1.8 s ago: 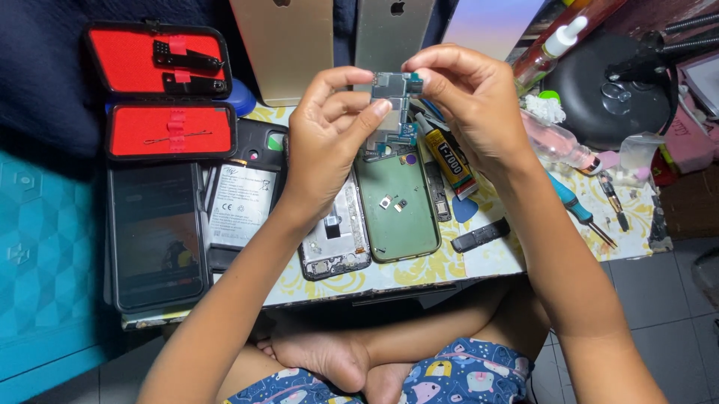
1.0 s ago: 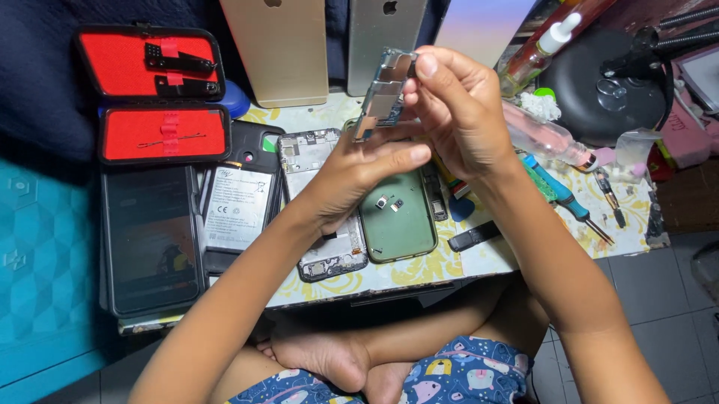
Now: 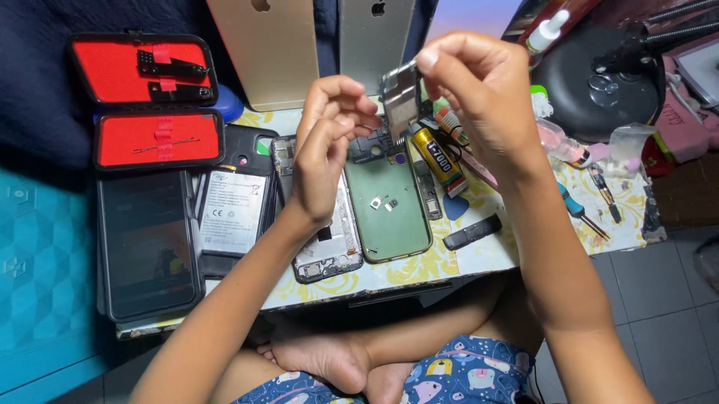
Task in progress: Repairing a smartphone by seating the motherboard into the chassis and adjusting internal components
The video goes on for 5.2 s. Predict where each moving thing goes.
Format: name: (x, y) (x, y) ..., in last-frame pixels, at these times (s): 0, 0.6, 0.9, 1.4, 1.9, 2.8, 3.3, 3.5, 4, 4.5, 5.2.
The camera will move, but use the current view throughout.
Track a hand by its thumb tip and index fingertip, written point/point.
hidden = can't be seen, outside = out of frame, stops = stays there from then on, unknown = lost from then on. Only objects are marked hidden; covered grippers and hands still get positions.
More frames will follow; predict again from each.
smartphone motherboard: (401, 101) (356, 87) (347, 100) (349, 103) (353, 108) (352, 109) (354, 109) (355, 108) (356, 111) stops
left hand: (347, 123)/(361, 92) (348, 98)/(317, 89) (355, 98)/(348, 81) (357, 103)/(352, 85) (363, 106)/(358, 90) (361, 105)/(359, 88) (361, 104)/(358, 88) (361, 105)/(359, 90) (364, 109)/(359, 91) (367, 115)/(367, 94) (365, 116)/(367, 98)
right hand: (419, 55)/(422, 72) (378, 102)/(380, 107) (385, 88)/(379, 82) (386, 94)/(384, 83) (384, 92)/(387, 84) (387, 90)/(398, 83) (389, 89)/(403, 80) (389, 91)/(391, 77) (386, 92)/(395, 81) (383, 97)/(380, 84) (387, 101)/(389, 95)

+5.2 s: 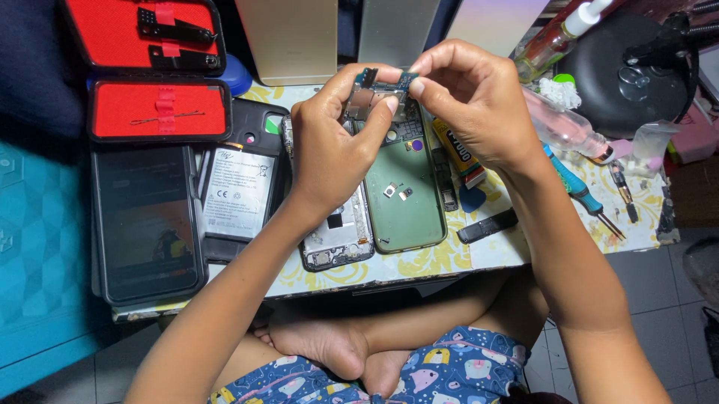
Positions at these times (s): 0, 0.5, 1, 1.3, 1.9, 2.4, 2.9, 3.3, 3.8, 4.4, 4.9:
smartphone motherboard: (379, 98) (377, 87) (376, 89) (373, 86) (372, 83) (344, 73) (345, 75) (343, 73) (351, 79) (361, 78) (358, 79)
silver square camera module: (389, 191) (389, 191) (389, 191) (389, 191) (389, 191) (389, 191) (389, 191) (386, 186) (415, 73) (420, 59) (394, 73)
left hand: (390, 98)/(396, 78) (387, 86)/(386, 67) (389, 86)/(386, 64) (385, 83)/(382, 61) (381, 80)/(377, 57) (350, 68)/(343, 51) (352, 69)/(345, 52) (350, 69)/(343, 52) (361, 73)/(355, 59) (372, 71)/(365, 59) (375, 80)/(361, 61)
right hand: (412, 83)/(415, 77) (418, 63)/(403, 45) (413, 70)/(413, 75) (426, 54)/(408, 68) (429, 48)/(434, 56) (405, 169)/(400, 169) (394, 205)/(379, 192) (391, 189)/(390, 189) (416, 74)/(417, 69) (414, 73)/(439, 39) (403, 74)/(402, 57)

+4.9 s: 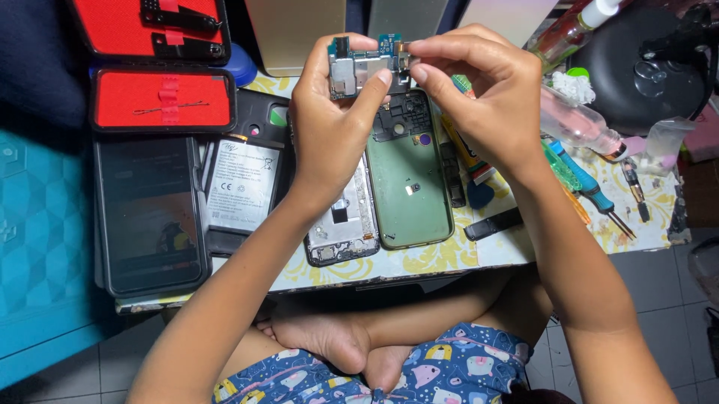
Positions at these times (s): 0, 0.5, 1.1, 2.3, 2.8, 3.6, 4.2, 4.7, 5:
smartphone motherboard: (367, 70) (369, 73) (367, 76) (353, 75) (343, 65) (334, 64) (385, 88) (396, 90) (398, 89)
silver square camera module: (404, 64) (406, 67) (403, 70) (392, 71) (380, 57) (372, 51) hidden hidden hidden
small black camera module: (412, 189) (412, 189) (412, 189) (412, 189) (412, 189) (415, 191) (446, 70) (431, 64) (425, 73)
left hand: (385, 71)/(372, 50) (394, 74)/(375, 53) (393, 74)/(373, 59) (379, 72)/(352, 61) (363, 57)/(331, 38) (356, 54)/(327, 45) (401, 86)/(383, 62) (406, 92)/(410, 59) (409, 93)/(402, 38)
right hand: (414, 64)/(413, 47) (410, 73)/(417, 60) (407, 78)/(416, 63) (419, 64)/(420, 49) (406, 142)/(410, 142) (419, 189)/(410, 191) (449, 72)/(450, 68) (433, 72)/(444, 56) (430, 70)/(432, 63)

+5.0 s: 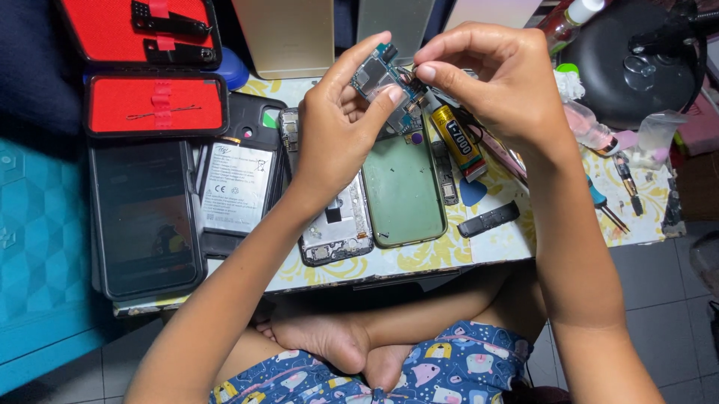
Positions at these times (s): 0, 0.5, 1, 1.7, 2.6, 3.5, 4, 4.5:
small black camera module: (413, 71) (410, 70) (401, 72) (402, 80) (408, 75) (403, 79) (403, 81) (396, 79)
left hand: (398, 91)/(389, 37) (400, 91)/(394, 45) (392, 79)/(390, 46) (395, 78)/(385, 48) (382, 73)/(382, 32) (382, 79)/(389, 45) (388, 81)/(389, 46) (392, 84)/(347, 26)
right hand: (418, 68)/(421, 61) (417, 69)/(419, 57) (412, 76)/(414, 66) (410, 77)/(408, 71) (417, 69)/(416, 70) (410, 72)/(411, 74) (407, 72)/(414, 75) (400, 77)/(408, 80)

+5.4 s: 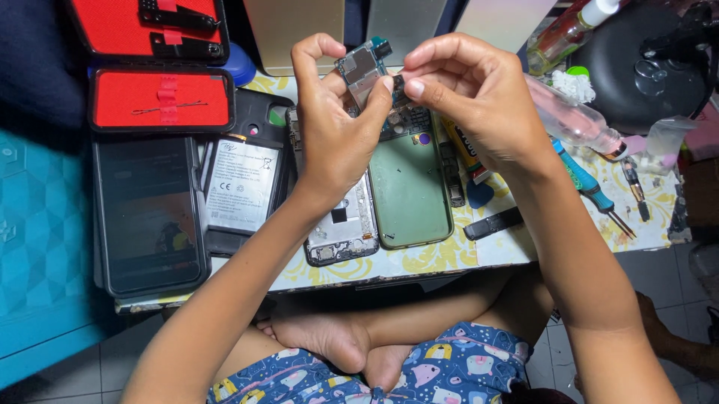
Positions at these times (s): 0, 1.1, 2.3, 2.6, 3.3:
smartphone motherboard: (373, 83) (374, 94) (342, 47) (375, 67) (376, 77)
small black camera module: (398, 83) (398, 83) (357, 20) (384, 44) hidden
left hand: (386, 79)/(341, 59) (383, 88)/(357, 52) (351, 37)/(296, 31) (381, 58)/(329, 39) (377, 66)/(382, 45)
right hand: (407, 88)/(411, 67) (403, 98)/(409, 67) (409, 67)/(404, 50) (412, 69)/(412, 58) (420, 67)/(414, 62)

